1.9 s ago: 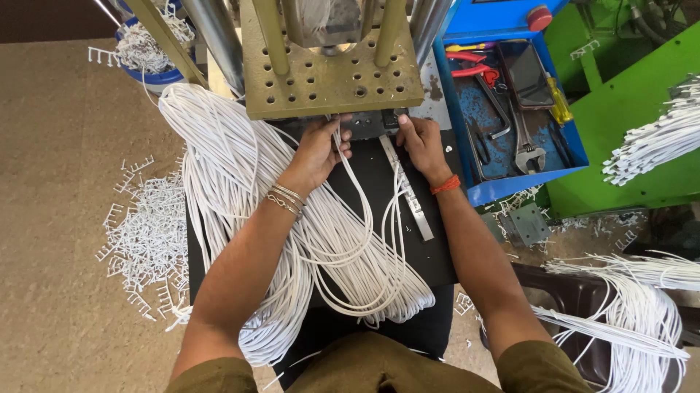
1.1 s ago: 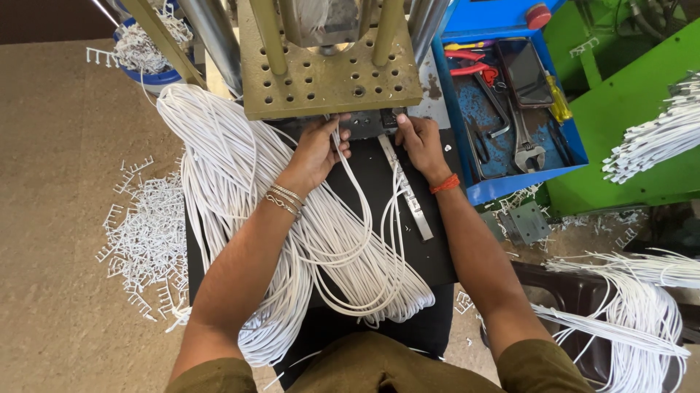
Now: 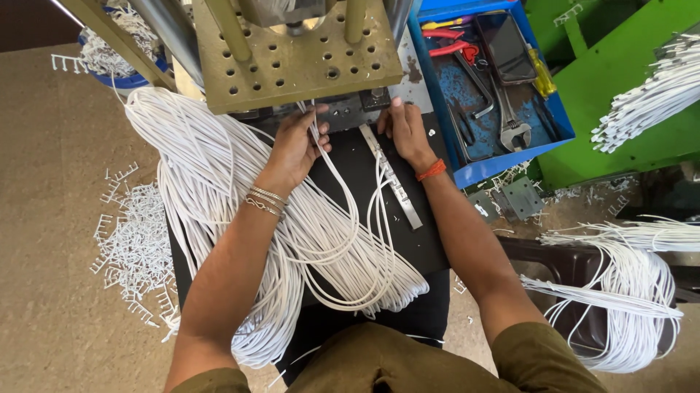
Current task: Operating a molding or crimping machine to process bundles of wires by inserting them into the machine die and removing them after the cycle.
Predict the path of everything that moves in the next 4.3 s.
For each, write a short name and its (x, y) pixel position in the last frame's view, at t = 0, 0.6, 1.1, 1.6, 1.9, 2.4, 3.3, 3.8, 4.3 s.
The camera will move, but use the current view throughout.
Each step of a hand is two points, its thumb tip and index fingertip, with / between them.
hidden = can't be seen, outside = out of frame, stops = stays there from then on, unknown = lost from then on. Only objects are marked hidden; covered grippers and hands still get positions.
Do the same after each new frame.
flat metal insert bar: hidden hidden hidden hidden (378, 96) (416, 154) (427, 155) stops
small bunch of white cables: (335, 172) (337, 166) (335, 160) (334, 165) (218, 210) hidden hidden hidden hidden
small bunch of white cables: (377, 207) (377, 207) (377, 207) (377, 207) (377, 207) (377, 207) (347, 152) (342, 124) (335, 132)
white comb-shaped plastic runner: hidden hidden hidden (307, 69) (384, 97) (413, 154) stops
left hand: (312, 110)/(326, 110) (314, 109)/(330, 112) (316, 111)/(332, 113) (313, 112)/(327, 125) (213, 266)/(223, 245) (209, 342)/(232, 344) (356, 162)/(369, 186) (347, 121)/(364, 143) (292, 81)/(281, 62)
right hand: (397, 96)/(382, 130) (365, 82)/(362, 79) (325, 44)/(328, 12) (339, 72)/(351, 69) (417, 123)/(422, 129) (420, 200)/(429, 188) (379, 63)/(376, 48) (339, 34)/(334, 16) (307, 61)/(316, 38)

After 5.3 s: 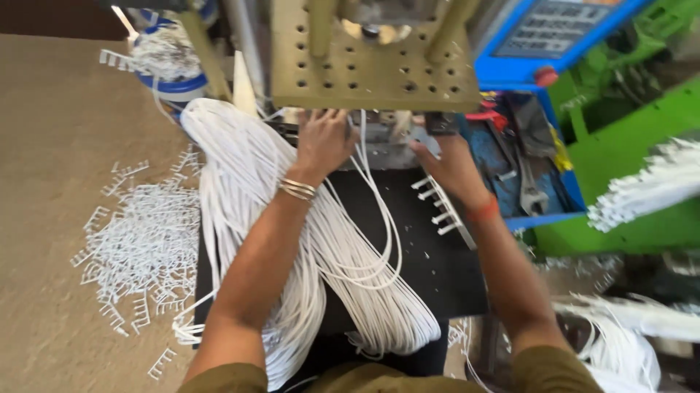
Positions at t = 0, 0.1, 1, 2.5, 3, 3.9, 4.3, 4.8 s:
flat metal insert bar: (455, 212) (455, 212) (457, 237) (430, 213) (434, 211) (434, 211) (434, 211) (447, 207)
small bunch of white cables: (371, 183) (368, 186) (392, 188) stops
small bunch of white cables: hidden hidden hidden hidden (428, 334) (469, 283) (453, 270) (457, 274)
white comb-shaped plastic runner: (436, 205) (436, 205) (465, 229) hidden hidden hidden hidden hidden
left hand: (358, 135)/(349, 108) (359, 132)/(350, 109) (472, 223)/(460, 217) (367, 337)/(369, 343) (430, 342)/(425, 357) (462, 286)/(455, 272) (457, 203)/(460, 206) (432, 175)/(429, 179)
right hand: (414, 144)/(419, 120) (454, 187)/(457, 168) (452, 243)/(458, 230) (444, 248)/(444, 240) (451, 357)/(441, 346) (476, 256)/(456, 250) (473, 250)/(447, 247) (472, 246)/(449, 239)

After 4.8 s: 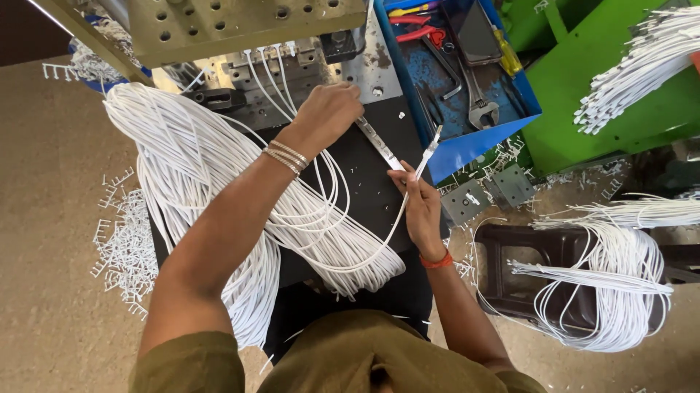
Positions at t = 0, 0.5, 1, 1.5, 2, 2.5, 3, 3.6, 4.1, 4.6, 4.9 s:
flat metal insert bar: (376, 140) (381, 143) (374, 140) (366, 137) (366, 137) (366, 137) (366, 137) (376, 142) (377, 138) (355, 113) (384, 150)
small bunch of white cables: (402, 207) (401, 207) (395, 194) (414, 205) (412, 207) (411, 212) (405, 214) (412, 212) (373, 197) (383, 190) (342, 191)
left hand: (352, 109)/(353, 114) (365, 111)/(362, 110) (409, 135)/(416, 128) (392, 180)/(396, 173) (383, 198)/(391, 191) (371, 212)/(365, 204) (368, 214)/(367, 208) (375, 140)/(379, 133) (364, 121)/(361, 125) (413, 141)/(405, 147) (396, 123)/(396, 105)
right hand: (412, 175)/(392, 174) (408, 175)/(388, 177) (413, 175)/(399, 162) (405, 180)/(402, 170) (400, 188)/(395, 191) (393, 192)/(391, 192) (384, 202)/(383, 201) (435, 169)/(405, 172) (417, 171)/(393, 171) (415, 178)/(407, 154) (421, 174)/(396, 165)

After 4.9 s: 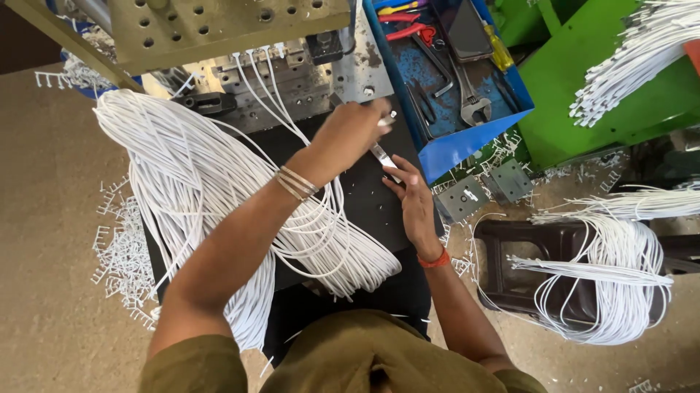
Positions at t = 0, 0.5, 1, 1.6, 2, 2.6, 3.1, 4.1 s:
flat metal insert bar: (378, 151) (378, 155) (360, 150) (356, 146) (357, 147) (360, 158) (344, 160) (344, 160)
left hand: (389, 124)/(389, 105) (377, 138)/(375, 140) (267, 52)/(268, 46) (245, 37)/(251, 31) (240, 39)/(253, 29) (245, 99)/(245, 100) (296, 355)/(316, 339) (312, 317)/(318, 302)
right hand: (416, 175)/(391, 165) (401, 176)/(385, 176) (376, 192)/(380, 171) (375, 190)/(381, 172) (379, 193)/(384, 175) (379, 197)/(385, 179) (397, 200)/(392, 177) (398, 261)/(396, 198)

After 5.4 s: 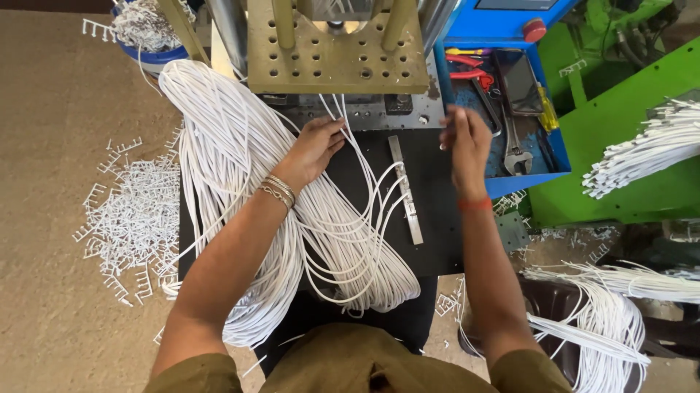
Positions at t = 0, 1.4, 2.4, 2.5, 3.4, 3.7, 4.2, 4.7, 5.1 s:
small bunch of white cables: (352, 142) (342, 162) stops
right hand: (461, 112)/(448, 110) (402, 97)/(404, 94) (396, 99)/(395, 96) stops

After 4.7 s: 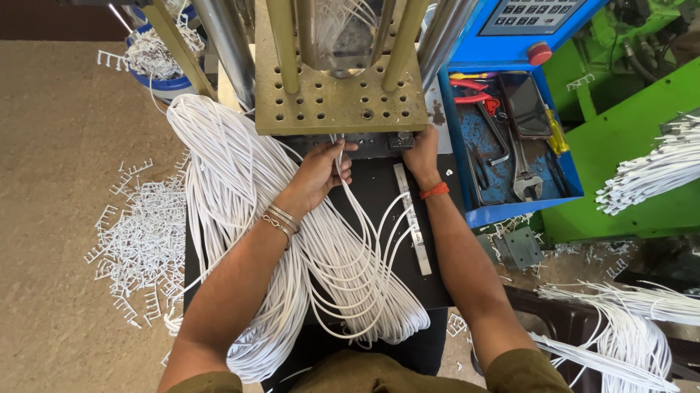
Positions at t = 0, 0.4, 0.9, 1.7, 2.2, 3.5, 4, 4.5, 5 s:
small bunch of white cables: (346, 187) (346, 187) (347, 187) (357, 184) (357, 185) (366, 193) stops
left hand: (340, 141)/(356, 151) (341, 142)/(356, 152) (342, 142)/(356, 152) (353, 162)/(344, 176) (354, 165)/(348, 176) (286, 235)/(273, 209) (283, 239)/(271, 214) outside (19, 369)/(40, 340)
right hand: (397, 128)/(397, 124) (396, 130)/(396, 125) (400, 131)/(399, 130) (400, 129)/(399, 128) (401, 134)/(398, 132) (355, 185)/(352, 154) stops

